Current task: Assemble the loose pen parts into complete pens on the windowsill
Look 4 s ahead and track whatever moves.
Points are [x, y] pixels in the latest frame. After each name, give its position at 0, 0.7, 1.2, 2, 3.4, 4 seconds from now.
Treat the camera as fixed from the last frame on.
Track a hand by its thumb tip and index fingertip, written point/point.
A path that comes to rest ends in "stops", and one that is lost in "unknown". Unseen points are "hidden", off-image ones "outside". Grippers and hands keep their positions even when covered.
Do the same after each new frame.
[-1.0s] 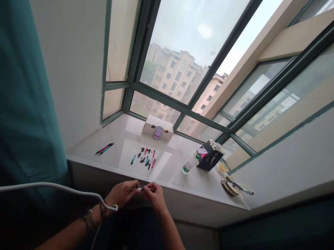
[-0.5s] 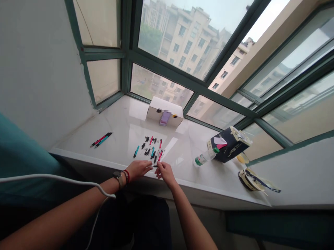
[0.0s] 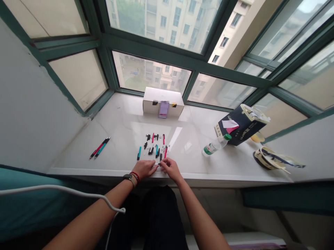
black pen grip tip: [160, 165] [160, 163] [173, 156] [169, 158] [173, 144] [172, 146]
right hand: [162, 162]/[162, 163] [161, 163]/[161, 163] [176, 155]/[175, 156] [172, 156]/[171, 158] [174, 144]/[173, 140] [172, 146]/[173, 144]

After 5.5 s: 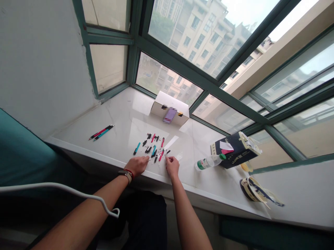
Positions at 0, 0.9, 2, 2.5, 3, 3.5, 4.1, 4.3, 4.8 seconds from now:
white pen barrel: [149, 159] [150, 161] [149, 160] [148, 161] [144, 160] [143, 157] stops
left hand: [148, 162]/[148, 161] [149, 163]/[149, 162] [149, 162]/[148, 162] [148, 163]/[147, 162] [146, 161]/[148, 159] [145, 160]/[143, 156] [144, 160]/[142, 156] [143, 158]/[141, 152] [144, 158]/[144, 154]
right hand: [167, 157]/[167, 160] [168, 157]/[166, 159] [165, 158]/[167, 161] [176, 167]/[175, 169] stops

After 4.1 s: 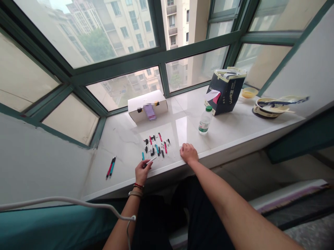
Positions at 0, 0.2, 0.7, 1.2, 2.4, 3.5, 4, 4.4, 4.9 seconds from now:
black pen clicker end: [146, 165] [144, 163] [145, 165] [142, 161] [158, 162] [156, 162] stops
left hand: [152, 163]/[150, 160] [150, 162]/[147, 159] [151, 161]/[151, 158] [146, 160]/[148, 158] [153, 164]/[159, 161] [150, 164]/[153, 164] stops
right hand: [182, 148]/[183, 148] [182, 148]/[183, 148] [182, 148]/[183, 148] [182, 148]/[183, 148] [183, 148]/[184, 148] [158, 157]/[158, 166] stops

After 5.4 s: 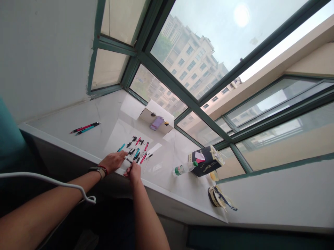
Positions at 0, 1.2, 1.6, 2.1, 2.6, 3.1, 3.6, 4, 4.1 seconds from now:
left hand: [123, 158]/[127, 156] [129, 163]/[125, 163] stops

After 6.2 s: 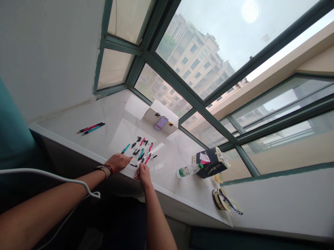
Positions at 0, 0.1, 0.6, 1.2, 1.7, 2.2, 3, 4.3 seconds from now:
white pen barrel: hidden hidden hidden hidden [128, 153] [125, 137] [119, 135] [133, 138]
left hand: [132, 159]/[130, 162] [132, 159]/[130, 161] [132, 159]/[128, 162] [132, 158]/[127, 162] [130, 153]/[125, 160] [123, 138]/[123, 145] [116, 135]/[113, 133] [130, 138]/[130, 137]
right hand: [141, 162]/[140, 168] [141, 162]/[139, 168] [143, 164]/[144, 165] [159, 167]/[159, 166] [162, 174]/[164, 171] [162, 175]/[163, 172] unknown

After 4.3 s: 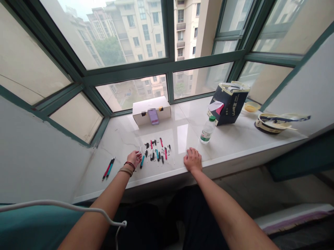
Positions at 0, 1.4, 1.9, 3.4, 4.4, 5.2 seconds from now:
left hand: [138, 152]/[138, 151] [133, 165]/[134, 162] [140, 163]/[141, 159] [143, 171]/[144, 159] [139, 169]/[137, 159] [112, 172]/[111, 170]

